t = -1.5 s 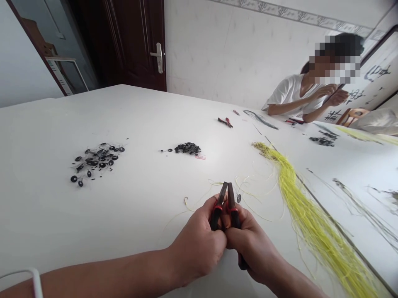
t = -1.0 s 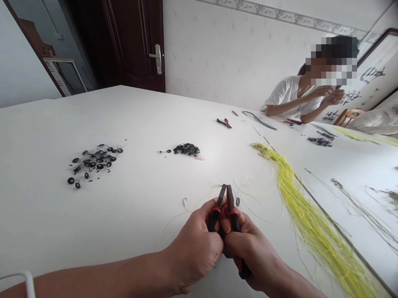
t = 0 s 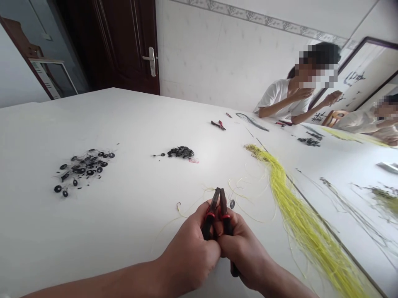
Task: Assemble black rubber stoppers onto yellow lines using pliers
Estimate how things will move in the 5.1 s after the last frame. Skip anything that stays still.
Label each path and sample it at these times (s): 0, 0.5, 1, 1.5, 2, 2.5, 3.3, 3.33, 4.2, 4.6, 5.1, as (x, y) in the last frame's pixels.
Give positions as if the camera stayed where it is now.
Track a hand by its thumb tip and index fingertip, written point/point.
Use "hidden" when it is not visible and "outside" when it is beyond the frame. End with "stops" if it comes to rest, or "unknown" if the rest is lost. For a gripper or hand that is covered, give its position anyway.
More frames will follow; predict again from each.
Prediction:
left hand: (216, 250)/(229, 223) (215, 250)/(228, 215) (217, 255)/(233, 211) (214, 256)/(235, 211) (214, 255)/(229, 212) (214, 259)/(236, 219) (216, 254)/(229, 228) (216, 253)/(229, 227) (217, 253)/(232, 223) (216, 255)/(233, 217) (216, 253)/(233, 217)
right hand: (221, 246)/(216, 235) (221, 246)/(220, 237) (227, 258)/(226, 247) (227, 254)/(226, 242) (223, 249)/(223, 240) (227, 259)/(227, 248) (223, 250)/(221, 240) (223, 250)/(221, 240) (222, 250)/(221, 238) (221, 251)/(221, 241) (221, 251)/(222, 241)

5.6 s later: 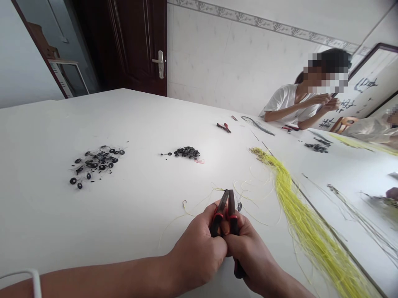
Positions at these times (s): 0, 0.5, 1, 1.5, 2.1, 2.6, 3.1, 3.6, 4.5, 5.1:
left hand: (222, 248)/(238, 213) (220, 248)/(238, 217) (218, 247)/(235, 218) (218, 250)/(233, 220) (218, 253)/(239, 214) (221, 257)/(242, 219) (222, 248)/(237, 220) (218, 254)/(239, 214) (218, 250)/(235, 214) (220, 252)/(239, 217)
right hand: (224, 245)/(225, 235) (226, 245)/(226, 237) (228, 245)/(227, 234) (229, 244)/(225, 234) (229, 253)/(228, 240) (231, 257)/(230, 246) (227, 247)/(224, 237) (228, 253)/(226, 241) (226, 247)/(223, 236) (225, 247)/(226, 236)

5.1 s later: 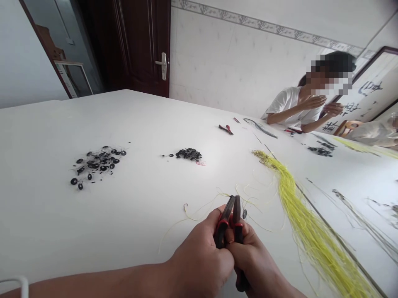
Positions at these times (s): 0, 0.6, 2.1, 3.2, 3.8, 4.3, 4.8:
left hand: (222, 259)/(242, 223) (220, 264)/(246, 222) (222, 266)/(249, 223) (223, 262)/(247, 222) (222, 267)/(249, 225) (225, 264)/(246, 227) (221, 270)/(250, 226)
right hand: (227, 255)/(228, 242) (233, 260)/(231, 249) (229, 260)/(227, 247) (234, 265)/(234, 253) (225, 260)/(225, 248) (231, 259)/(233, 248) (223, 257)/(226, 249)

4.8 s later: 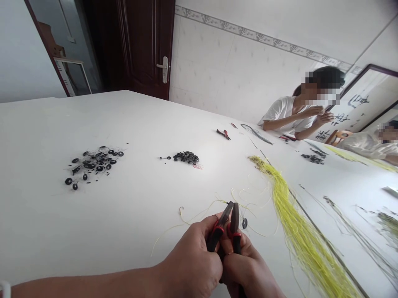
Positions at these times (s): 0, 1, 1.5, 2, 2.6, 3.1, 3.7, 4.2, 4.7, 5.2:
red and black pliers: (236, 235) (230, 232) (232, 231) (232, 230) (232, 231) (235, 233) (230, 231) stops
yellow line with hook: (220, 201) (215, 199) (217, 199) (217, 197) (216, 199) (217, 198) (213, 197) stops
black oval stopper holder: (244, 223) (245, 218) (241, 214) (242, 215) (239, 219) (240, 216) (236, 214) stops
left hand: (216, 273)/(244, 230) (219, 263)/(237, 228) (218, 263)/(234, 224) (220, 263)/(237, 224) (218, 263)/(241, 223) (217, 262)/(239, 223) (215, 257)/(232, 215) (217, 257)/(234, 221) (219, 256)/(234, 227) (219, 255)/(234, 225)
right hand: (217, 261)/(221, 253) (223, 261)/(220, 249) (224, 260)/(220, 248) (223, 258)/(221, 246) (227, 265)/(228, 254) (216, 252)/(222, 243) (224, 257)/(220, 244) (222, 257)/(217, 242) (218, 252)/(214, 239) (218, 251)/(214, 240)

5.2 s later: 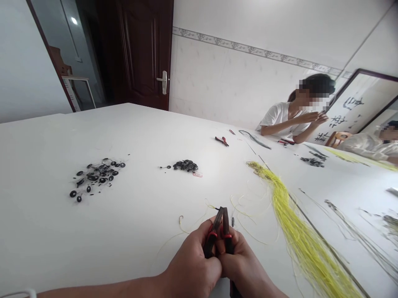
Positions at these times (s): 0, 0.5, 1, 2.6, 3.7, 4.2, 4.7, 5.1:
left hand: (219, 264)/(233, 232) (218, 263)/(229, 226) (215, 261)/(228, 227) (213, 265)/(227, 230) (217, 266)/(230, 230) (213, 263)/(228, 227) (214, 260)/(230, 227) (215, 256)/(230, 224)

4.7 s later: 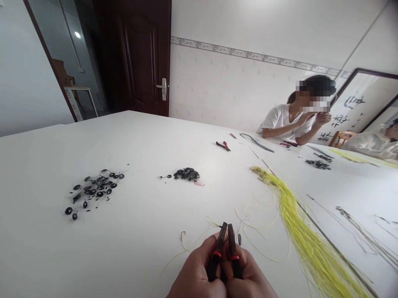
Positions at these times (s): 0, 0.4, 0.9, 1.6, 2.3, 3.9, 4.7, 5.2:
red and black pliers: (216, 253) (219, 250) (218, 248) (216, 247) (215, 250) outside stops
red and black pliers: (235, 259) (236, 255) (237, 253) (239, 254) (277, 273) (247, 241) (246, 239) (244, 242)
yellow line with hook: (213, 223) (216, 222) (217, 220) (215, 220) (213, 218) (228, 236) (239, 240) (229, 234)
black oval stopper holder: (239, 239) (241, 236) (241, 234) (240, 235) (226, 232) (231, 248) (233, 256) (229, 258)
left hand: (220, 285)/(237, 244) (222, 280)/(237, 240) (221, 286)/(237, 242) (225, 288)/(243, 251) (219, 275)/(227, 232) unknown
right hand: (219, 272)/(220, 261) (230, 285)/(228, 274) (234, 290)/(229, 274) (237, 296)/(233, 278) (245, 253)/(248, 258) (233, 239)/(235, 235) (235, 248)/(236, 243) (233, 253)/(239, 244)

